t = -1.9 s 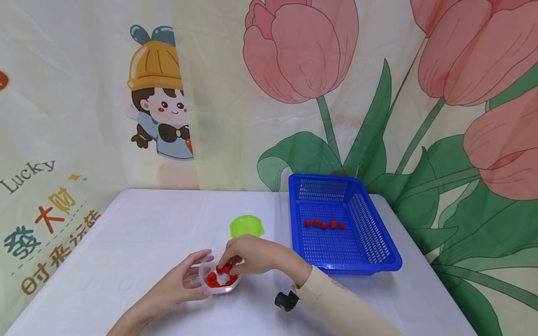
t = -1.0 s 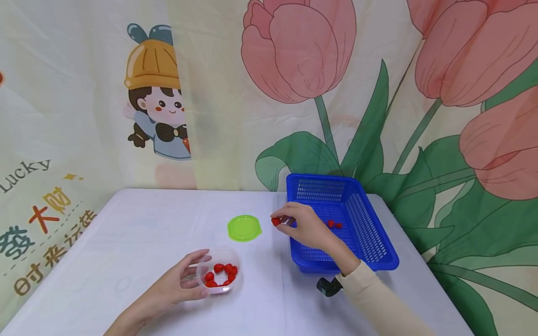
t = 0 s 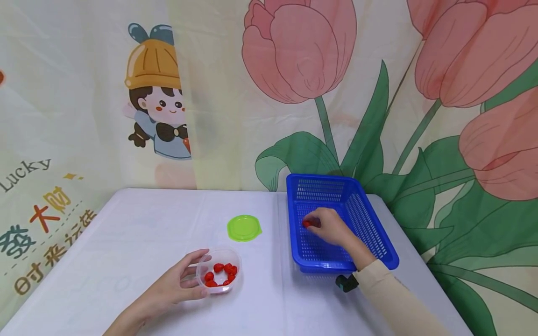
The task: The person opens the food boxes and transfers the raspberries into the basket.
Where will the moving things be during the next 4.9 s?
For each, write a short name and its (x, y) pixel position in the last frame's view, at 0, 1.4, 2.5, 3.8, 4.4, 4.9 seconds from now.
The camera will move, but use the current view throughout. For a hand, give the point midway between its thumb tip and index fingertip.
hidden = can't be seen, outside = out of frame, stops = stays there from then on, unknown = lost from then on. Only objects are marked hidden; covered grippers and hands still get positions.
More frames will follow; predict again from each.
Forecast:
red raspberry: (306, 223) (308, 235) stops
right hand: (291, 223) (291, 235) (294, 234) (217, 252) (210, 260) (207, 262)

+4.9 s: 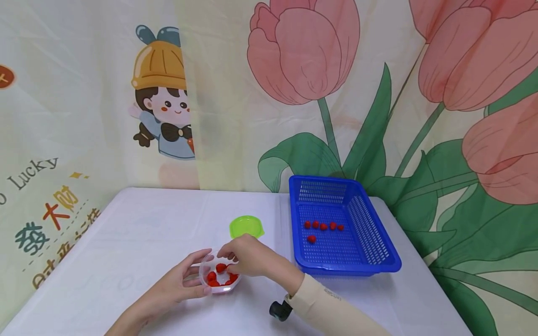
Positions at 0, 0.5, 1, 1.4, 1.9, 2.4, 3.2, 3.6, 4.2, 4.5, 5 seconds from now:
red raspberry: (221, 268) (221, 268) (222, 271) (222, 271) (222, 273) (224, 267) (272, 237) (300, 224) (316, 227) (318, 229) (318, 236)
right hand: (211, 261) (208, 265) (208, 269) (209, 271) (208, 273) (210, 268) (257, 239) (285, 224) (302, 226) (304, 228) (303, 232)

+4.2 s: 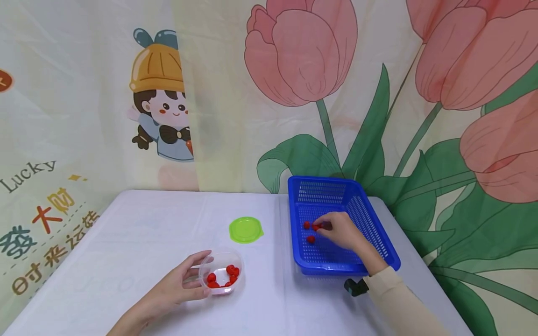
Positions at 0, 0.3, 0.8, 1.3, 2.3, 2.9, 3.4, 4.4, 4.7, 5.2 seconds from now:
red raspberry: (315, 228) (318, 230) (318, 237) (318, 238) (319, 240) hidden hidden (319, 240) stops
right hand: (301, 227) (303, 229) (303, 233) (303, 234) (300, 234) (284, 224) (240, 243) (208, 267) (205, 270) (202, 277)

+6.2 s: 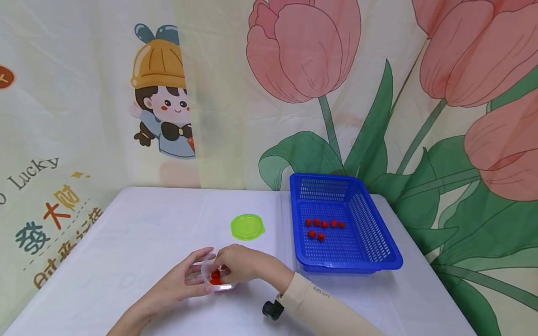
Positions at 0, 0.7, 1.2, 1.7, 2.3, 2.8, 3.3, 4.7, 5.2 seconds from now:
red raspberry: (215, 274) (219, 274) (221, 275) (223, 271) (245, 251) (285, 230) (314, 225) (327, 235) (328, 236)
right hand: (205, 275) (207, 275) (207, 276) (209, 271) (231, 252) (269, 231) (300, 226) (312, 231) (312, 234)

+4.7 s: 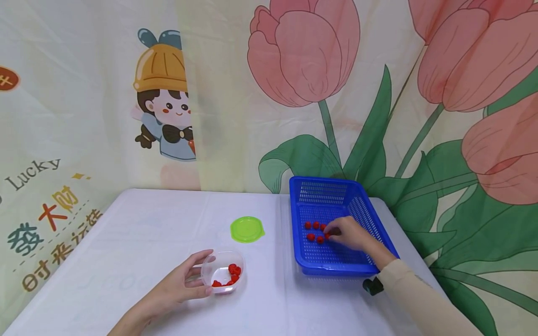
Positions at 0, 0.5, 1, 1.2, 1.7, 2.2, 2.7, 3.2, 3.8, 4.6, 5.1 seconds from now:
right hand: (312, 234) (312, 237) (312, 236) (311, 233) (288, 230) (256, 238) (231, 253) (218, 263) (212, 267) (205, 273) (205, 275)

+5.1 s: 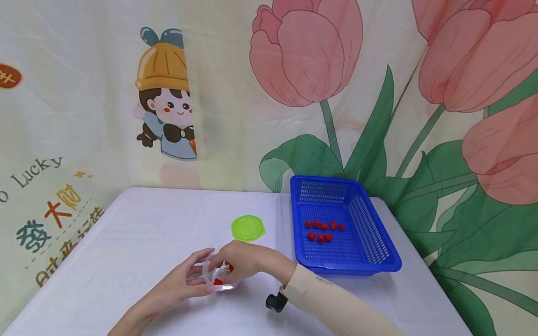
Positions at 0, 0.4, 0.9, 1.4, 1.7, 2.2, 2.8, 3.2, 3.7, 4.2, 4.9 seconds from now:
red raspberry: (230, 268) (230, 270) (228, 271) (223, 275) (223, 275) (225, 277) (227, 274) (234, 266) (248, 253) (297, 235) (333, 232)
right hand: (206, 273) (207, 274) (207, 276) (208, 276) (209, 277) (211, 278) (212, 274) (219, 267) (236, 254) (282, 235) (319, 231)

